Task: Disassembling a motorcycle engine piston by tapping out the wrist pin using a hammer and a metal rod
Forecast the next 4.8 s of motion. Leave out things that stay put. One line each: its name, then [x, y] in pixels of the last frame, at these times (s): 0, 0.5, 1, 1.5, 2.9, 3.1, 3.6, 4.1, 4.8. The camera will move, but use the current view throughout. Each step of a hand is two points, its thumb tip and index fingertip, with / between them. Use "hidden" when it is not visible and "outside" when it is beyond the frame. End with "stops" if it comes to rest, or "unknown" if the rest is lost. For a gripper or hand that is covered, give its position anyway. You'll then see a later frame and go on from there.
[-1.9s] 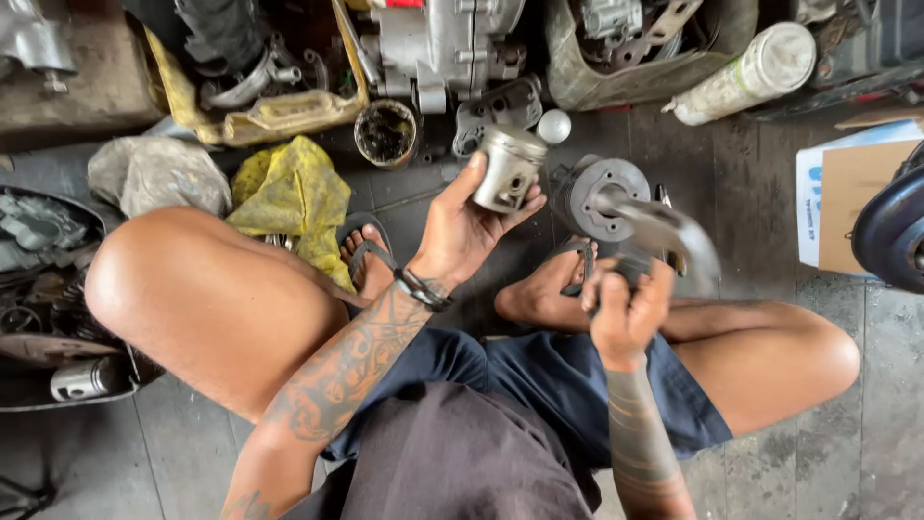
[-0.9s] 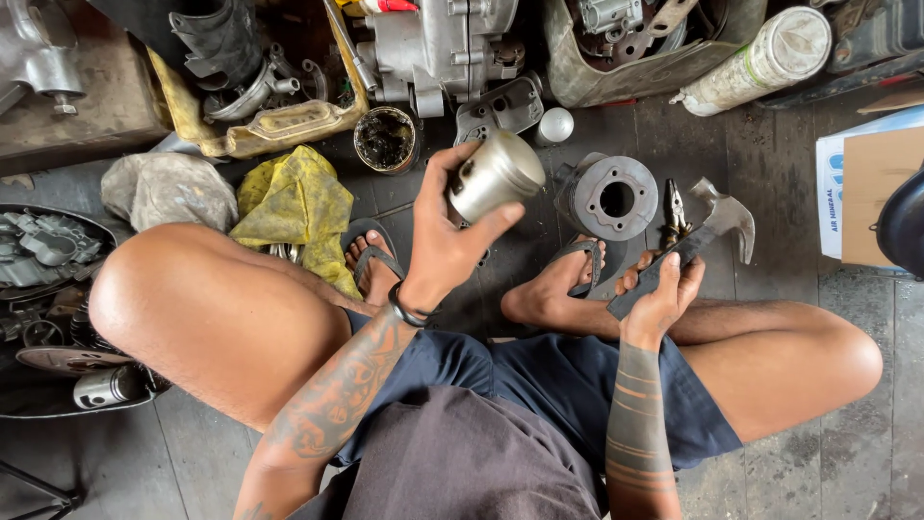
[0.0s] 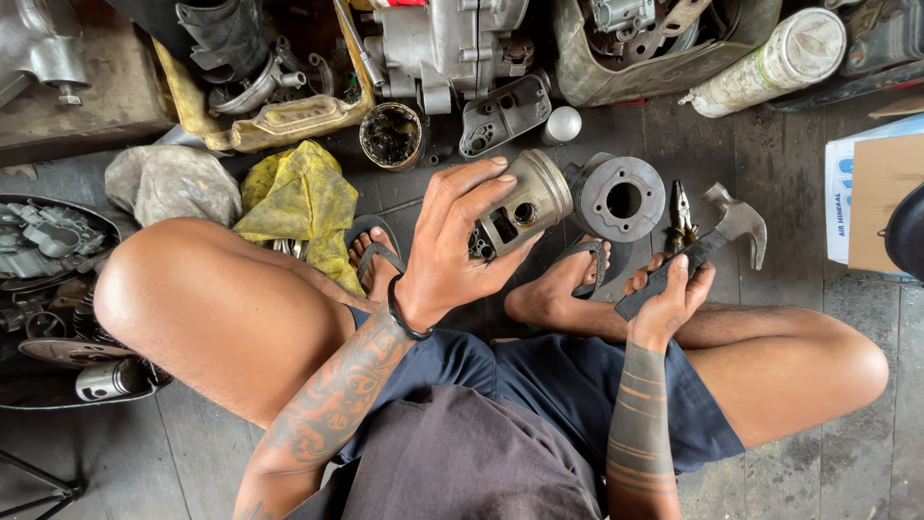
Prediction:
silver engine piston: [521, 202] [524, 207] [504, 185] [514, 187] [620, 185] [629, 193] [627, 197] [621, 194] [620, 191]
claw hammer: [702, 251] [698, 251] [696, 249] [704, 249] [738, 267] [737, 268] [736, 265] [737, 269] [729, 268]
left hand: [541, 221]/[513, 178] [540, 228]/[521, 185] [475, 177]/[504, 180] [497, 169]/[517, 190] [611, 209]/[616, 155] [618, 215]/[630, 171] [614, 221]/[624, 181] [608, 219]/[622, 175] [607, 218]/[626, 163]
right hand: [686, 259]/[694, 248] [684, 257]/[690, 249] [683, 253]/[692, 247] [692, 254]/[699, 246] [717, 270]/[720, 271] [715, 271]/[717, 273] stops

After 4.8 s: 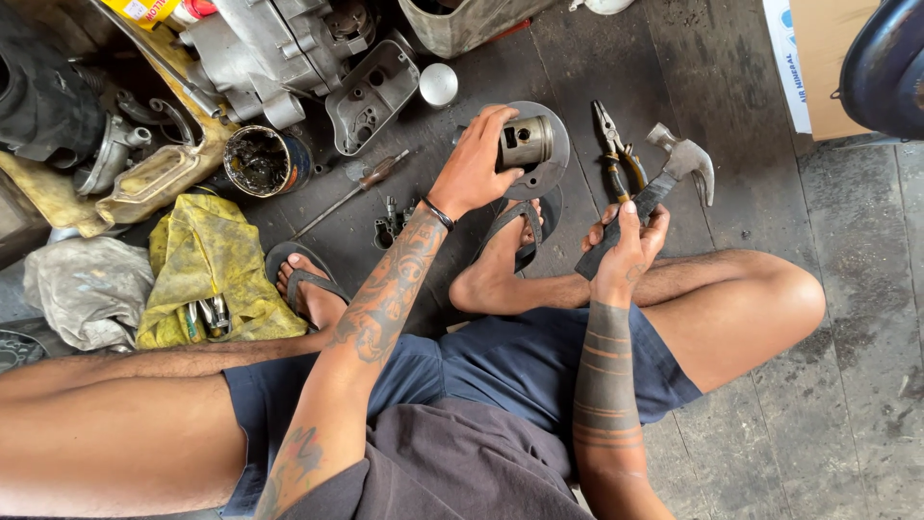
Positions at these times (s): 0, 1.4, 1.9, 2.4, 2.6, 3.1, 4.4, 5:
silver engine piston: [524, 142] [529, 147] [529, 147] [529, 147] [529, 147] [531, 147] [537, 156] [542, 157]
claw hammer: [655, 191] [655, 185] [657, 187] [663, 187] [674, 203] [684, 213] stops
long metal rod: [354, 194] [356, 191] [350, 189] [399, 147] [430, 144] [445, 139] [454, 145] [454, 47]
left hand: [522, 175]/[517, 111] [378, 180]/[376, 164] [373, 187]/[362, 177] [433, 171]/[438, 146] [519, 161]/[509, 124] [515, 176]/[524, 123] [522, 189]/[539, 124] [529, 92]/[540, 76]
right hand: [634, 204]/[640, 204] [635, 197]/[642, 196] [636, 198]/[643, 200] [640, 201]/[647, 201] [652, 219]/[656, 214] [663, 222]/[668, 221] stops

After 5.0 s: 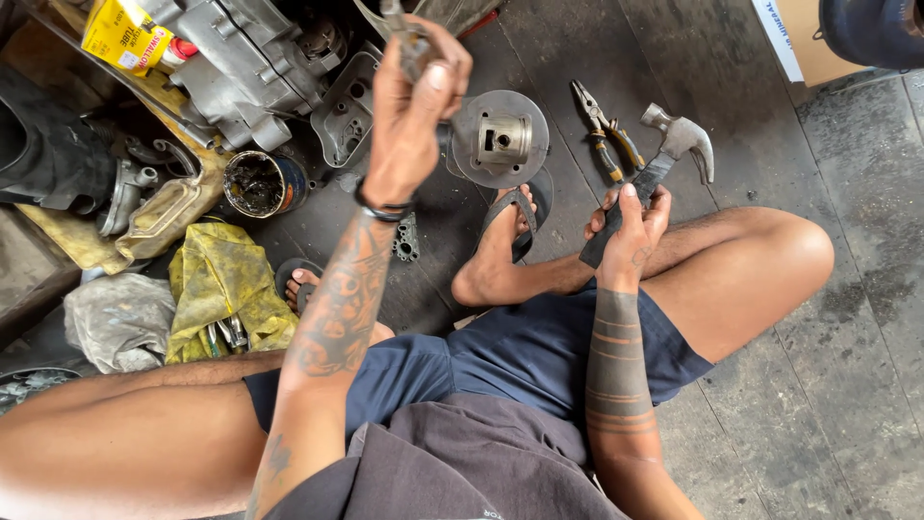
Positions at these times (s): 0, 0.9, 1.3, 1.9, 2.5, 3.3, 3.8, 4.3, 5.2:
claw hammer: [651, 175] [651, 176] [650, 176] [652, 170] [727, 145] [738, 105] [877, 72] [848, 60] [785, 90]
long metal rod: [413, 55] [484, 58] [492, 71] [509, 94] [546, 104] [566, 100] [561, 89] [566, 98] [566, 104]
left hand: [449, 69]/[458, 53] [519, 76]/[523, 66] [526, 92]/[519, 69] [538, 115]/[531, 81] [561, 128]/[555, 84] [579, 126]/[574, 91] [577, 114]/[568, 80] [574, 125]/[571, 89] [578, 128]/[570, 97]
right hand: [632, 191]/[639, 188] [630, 192]/[638, 185] [629, 189]/[637, 184] [625, 188]/[636, 180] [698, 194]/[720, 156] [721, 175]/[773, 84] [833, 151]/[910, 32] [805, 138]/[834, 39] [769, 154]/[799, 70]

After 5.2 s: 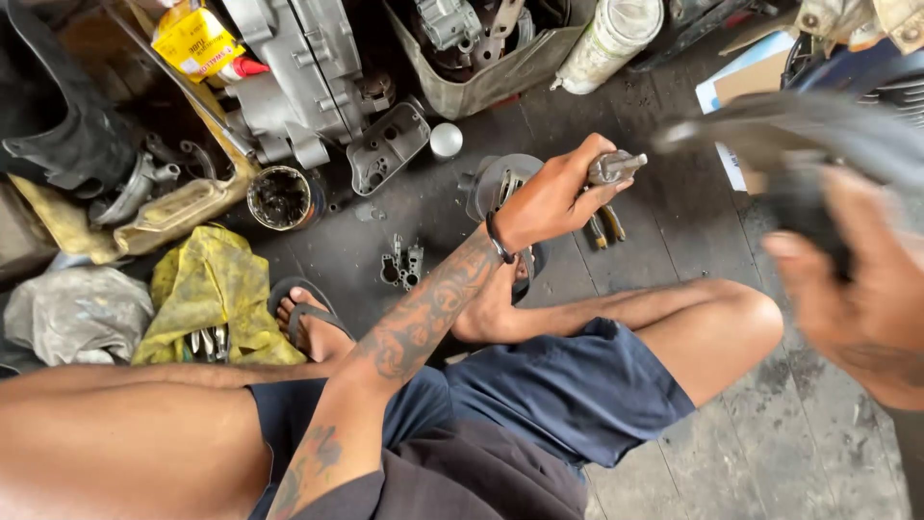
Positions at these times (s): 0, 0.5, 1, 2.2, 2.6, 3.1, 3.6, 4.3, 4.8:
claw hammer: [798, 188] [830, 172] [727, 188] [786, 176] [770, 176] [807, 164] [747, 172] [718, 177] [702, 179]
long metal rod: [609, 169] [612, 167] [614, 168] [630, 151] [622, 157] [614, 159] [620, 146] [610, 137] [588, 165]
left hand: [616, 190]/[614, 163] [622, 188]/[615, 160] [628, 190]/[620, 161] [635, 176]/[629, 149] [625, 176]/[623, 151] [623, 178]/[620, 151] [617, 183]/[619, 155] [613, 169]/[613, 143] [597, 189]/[589, 169]
right hand: [782, 236]/[810, 174] [807, 224]/[834, 160] [717, 231]/[743, 165] [763, 223]/[793, 162] [759, 219]/[791, 154] [757, 215]/[787, 154] [750, 223]/[789, 165] [855, 262]/[878, 265] [724, 235]/[745, 170]

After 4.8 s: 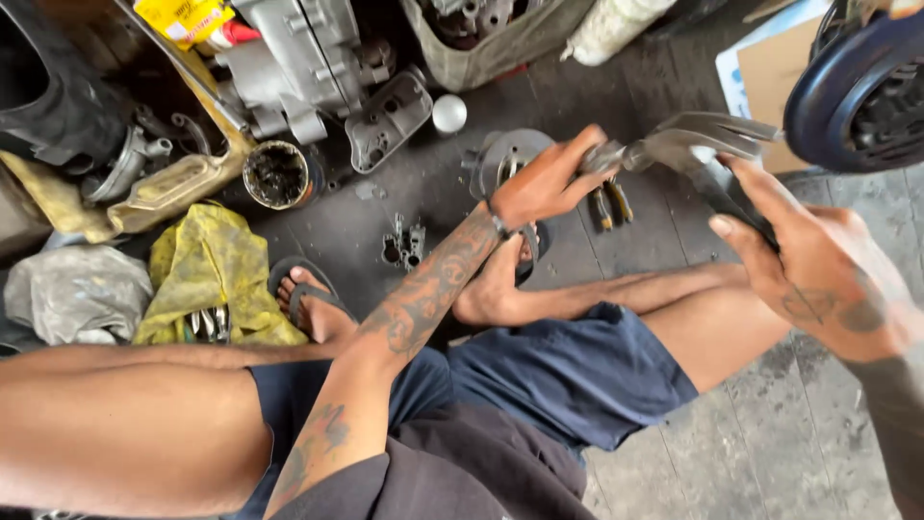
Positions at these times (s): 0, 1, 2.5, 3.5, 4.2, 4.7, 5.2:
silver engine piston: [511, 168] hidden [586, 161] [559, 184] [504, 197] [470, 251] [515, 311]
claw hammer: [713, 176] [657, 167] [616, 208] stops
long metal rod: [601, 159] [590, 120] [669, 11] [344, 202] [343, 229] stops
left hand: [609, 183]/[602, 163] [579, 151]/[577, 123] [610, 103]/[620, 30] [404, 210]/[404, 191] [389, 179]/[394, 161] [318, 150]/[309, 122] [319, 192]/[314, 159]
right hand: [733, 232]/[757, 168] [653, 198]/[672, 174] [535, 192]/[591, 134] [553, 225]/[587, 163] [510, 210]/[545, 137] [482, 222]/[508, 142] [531, 246]/[572, 167]

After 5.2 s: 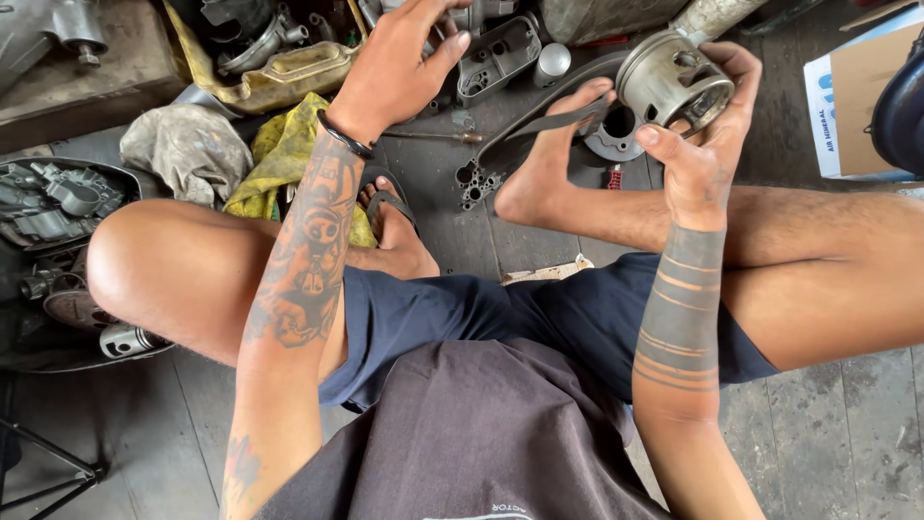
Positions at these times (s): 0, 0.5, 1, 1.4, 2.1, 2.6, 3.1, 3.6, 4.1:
silver engine piston: [674, 85] [539, 76] [467, 45] [460, 32] [489, 24] [516, 58] [524, 75] [540, 81] [553, 99]
steel wrist pin: hidden [508, 190] [508, 190] [509, 203] [617, 78] [691, 51] [703, 61] [700, 56] [660, 85]
left hand: [456, 41]/[462, 8] [510, 84]/[510, 66] [435, 78]/[454, 40] [408, 59]/[453, 27] [429, 53]/[485, 21] [458, 89]/[538, 48] [463, 98]/[547, 64] [484, 98]/[556, 70] [514, 133]/[548, 60]
right hand: [638, 133]/[705, 55] [502, 131]/[551, 25] [577, 120]/[578, 106] [519, 198]/[519, 195] [624, 105]/[633, 81] [701, 86]/[727, 45] [723, 95]/[752, 49] [718, 93]/[751, 45] [678, 117]/[706, 72]

